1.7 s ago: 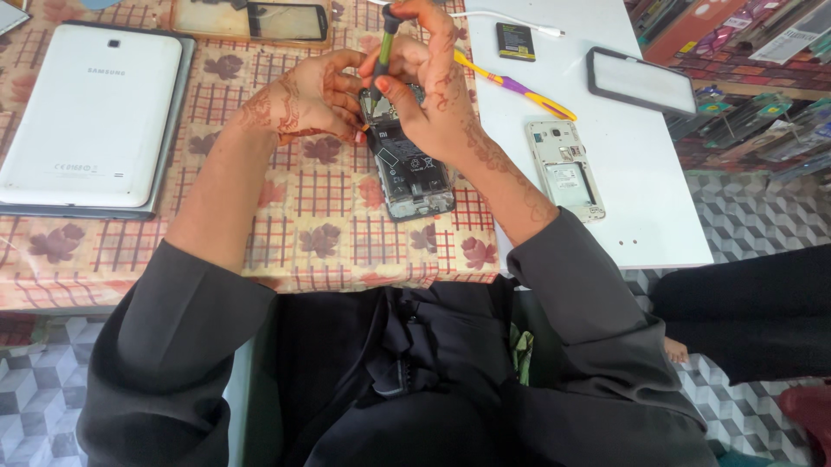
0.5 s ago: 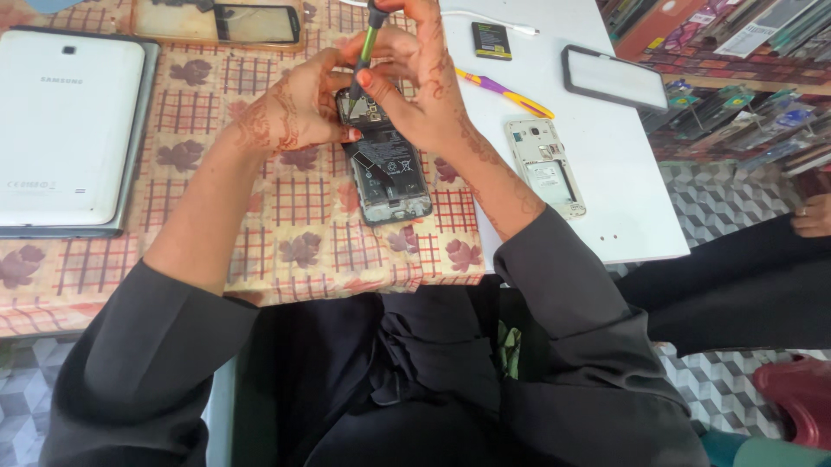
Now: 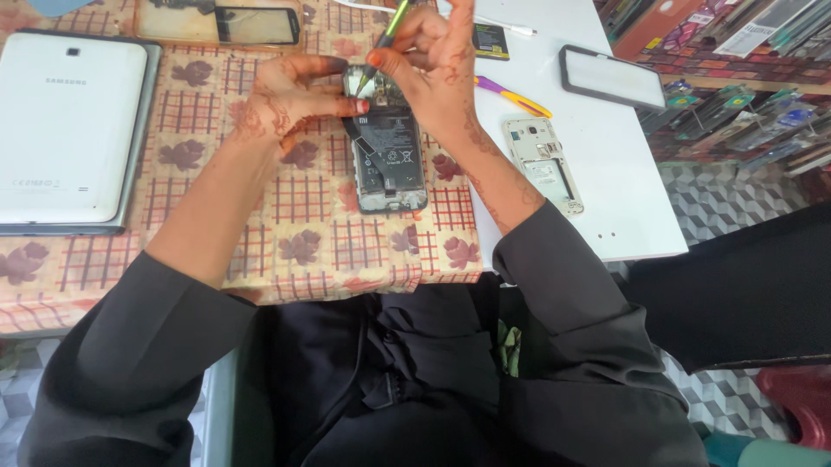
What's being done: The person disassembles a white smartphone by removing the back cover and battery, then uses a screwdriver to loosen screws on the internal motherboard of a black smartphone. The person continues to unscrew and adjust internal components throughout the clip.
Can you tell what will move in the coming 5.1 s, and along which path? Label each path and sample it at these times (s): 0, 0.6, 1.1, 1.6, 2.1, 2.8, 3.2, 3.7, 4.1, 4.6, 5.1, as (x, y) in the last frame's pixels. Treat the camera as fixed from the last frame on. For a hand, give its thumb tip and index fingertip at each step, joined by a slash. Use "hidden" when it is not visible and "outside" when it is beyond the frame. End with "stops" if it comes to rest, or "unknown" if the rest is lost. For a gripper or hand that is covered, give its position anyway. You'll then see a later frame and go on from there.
green and black screwdriver: (383, 47) (386, 43) (374, 53) (346, 81) (344, 80) (420, 30) (428, 37) (421, 44) stops
left hand: (358, 111)/(347, 65) (358, 116)/(359, 85) (351, 121)/(339, 94) (282, 70)/(292, 59) (291, 72)/(293, 62) (385, 168)/(369, 93) (379, 170)/(376, 107) stops
right hand: (371, 56)/outside (382, 42)/outside (363, 64)/outside (334, 90)/(383, 61) (334, 86)/(383, 53) (417, 26)/outside (424, 40)/outside (421, 54)/outside stops

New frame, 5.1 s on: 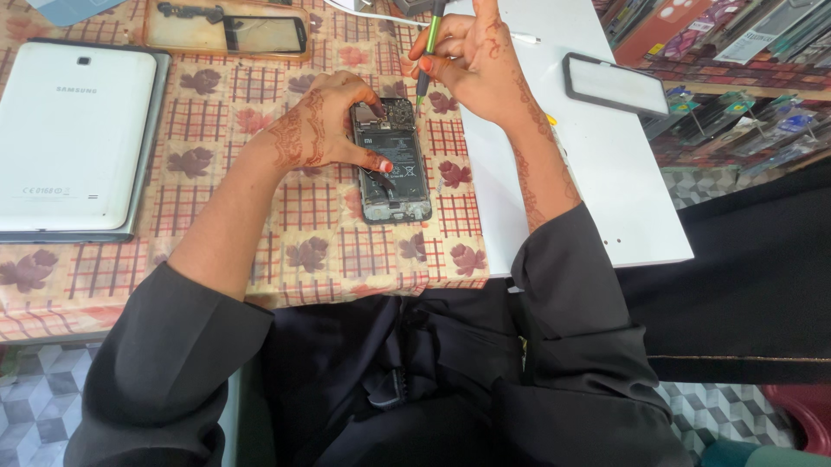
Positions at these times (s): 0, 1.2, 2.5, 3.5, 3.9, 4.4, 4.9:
green and black screwdriver: (428, 54) (436, 59) (466, 72) (448, 74) (457, 62) stops
left hand: (381, 175)/(374, 114) (380, 181)/(382, 115) (381, 184)/(392, 103) (390, 172)/(385, 95) (389, 172)/(384, 96) (390, 173)/(393, 101) (389, 174)/(392, 106)
right hand: (428, 56)/outside (428, 65)/outside (442, 106)/(496, 25) (431, 113)/(472, 37) (438, 105)/(490, 15) (437, 101)/(491, 6) (435, 103)/(491, 6)

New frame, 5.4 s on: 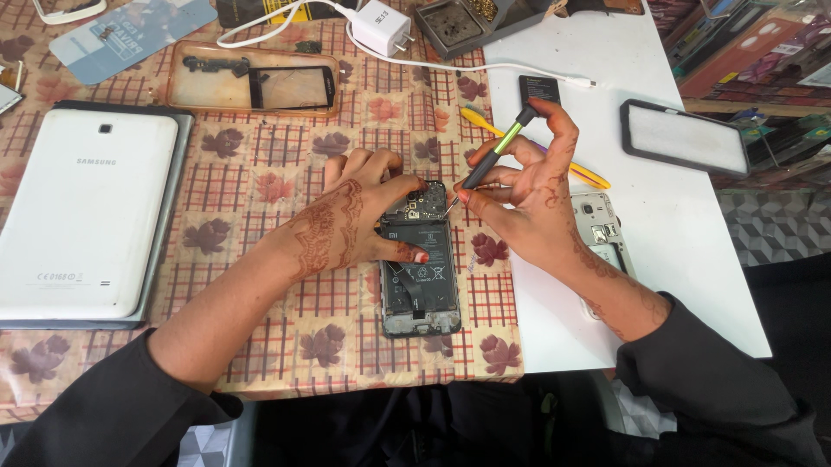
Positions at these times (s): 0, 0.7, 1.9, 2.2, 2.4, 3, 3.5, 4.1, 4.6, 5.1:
green and black screwdriver: (495, 153) (478, 185) (478, 189) (474, 188) (476, 185) (476, 169) (476, 173) (468, 174) (466, 189) (473, 202)
left hand: (416, 268)/(420, 190) (414, 268)/(420, 191) (411, 291)/(429, 183) (410, 292)/(428, 184) (413, 290)/(427, 181) (401, 282)/(419, 185) (397, 282)/(418, 197) (397, 280)/(413, 196) (399, 275)/(415, 212) (403, 271)/(425, 220)
right hand: (469, 196)/(529, 103) (465, 208)/(507, 160) (466, 212)/(503, 160) (458, 218)/(491, 157) (469, 217)/(503, 155) (482, 183)/(501, 137) (470, 192)/(502, 132) (474, 196)/(502, 142) (461, 211)/(480, 166) (461, 226)/(483, 183)

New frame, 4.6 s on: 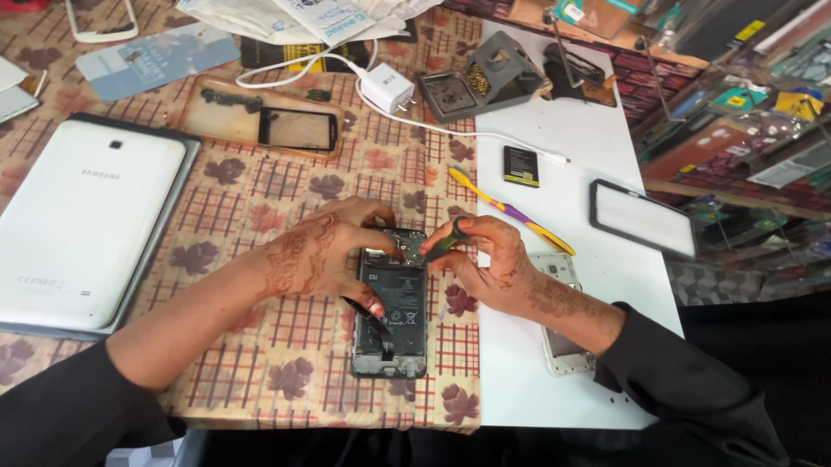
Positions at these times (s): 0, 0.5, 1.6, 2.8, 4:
green and black screwdriver: (444, 244) (449, 257) (453, 253) (453, 258) (463, 248)
left hand: (374, 318)/(397, 259) (378, 314)/(405, 268) (375, 306)/(399, 262) (369, 283)/(386, 248) (327, 222)/(334, 210)
right hand: (439, 263)/(457, 225) (438, 277)/(458, 241) (445, 268)/(470, 236) (434, 284)/(472, 237) (446, 278)/(493, 225)

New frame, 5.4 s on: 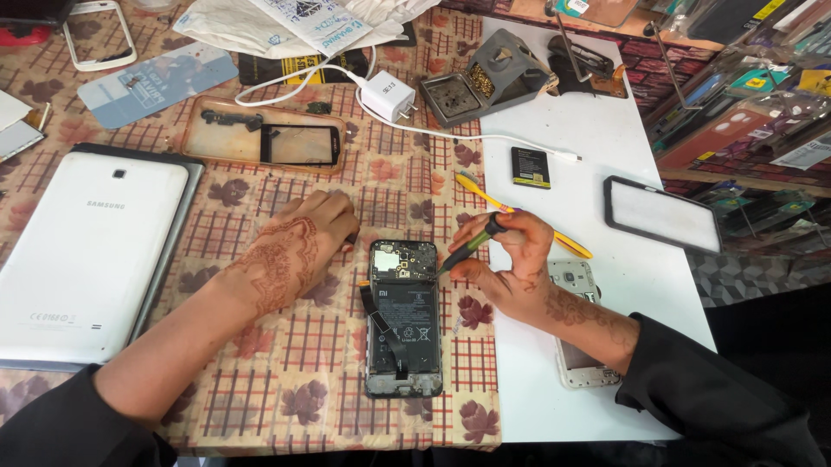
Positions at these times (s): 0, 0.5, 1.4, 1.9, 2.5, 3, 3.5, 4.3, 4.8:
green and black screwdriver: (467, 246) (471, 241) (470, 238) (458, 278) (453, 275) (469, 221) (465, 213) (467, 212) (445, 239)
left hand: (334, 253)/(351, 233) (318, 256)/(351, 233) (381, 269)/(393, 263) (366, 315)/(386, 248) (366, 314)/(385, 251) (369, 316)/(386, 249) (370, 314)/(387, 250) (368, 309)/(388, 249) (368, 308)/(388, 249)
right hand: (453, 266)/(496, 220) (453, 270)/(502, 208) (460, 259)/(501, 207) (451, 299)/(497, 259) (445, 295)/(490, 251) (469, 235)/(516, 189) (464, 225)/(504, 177) (464, 231)/(506, 176) (449, 256)/(468, 213)

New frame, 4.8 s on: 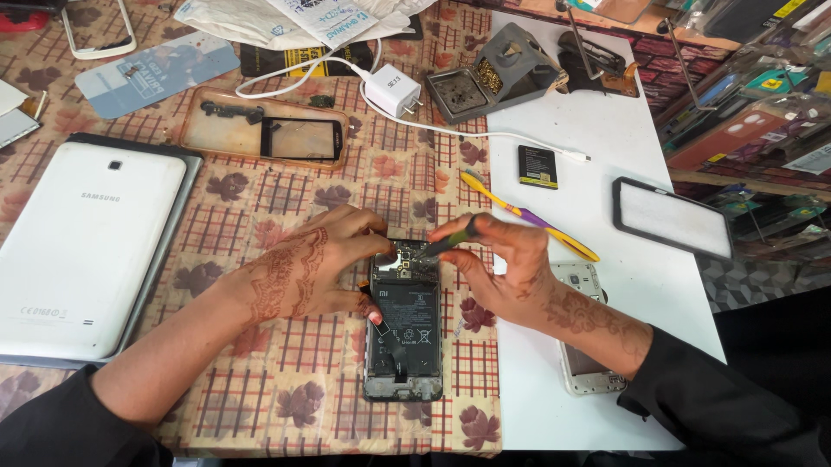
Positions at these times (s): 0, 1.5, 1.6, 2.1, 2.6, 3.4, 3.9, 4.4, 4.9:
green and black screwdriver: (448, 241) (441, 236) (440, 235) (431, 237) (427, 237) (431, 240) (428, 242) (431, 232) (425, 241)
right hand: (451, 258)/(473, 216) (446, 241)/(464, 220) (445, 242)/(466, 222) (435, 264)/(458, 223) (421, 267)/(450, 218) (431, 256)/(420, 243) (430, 250)/(446, 225) (439, 238)/(432, 212) (423, 275)/(441, 221)

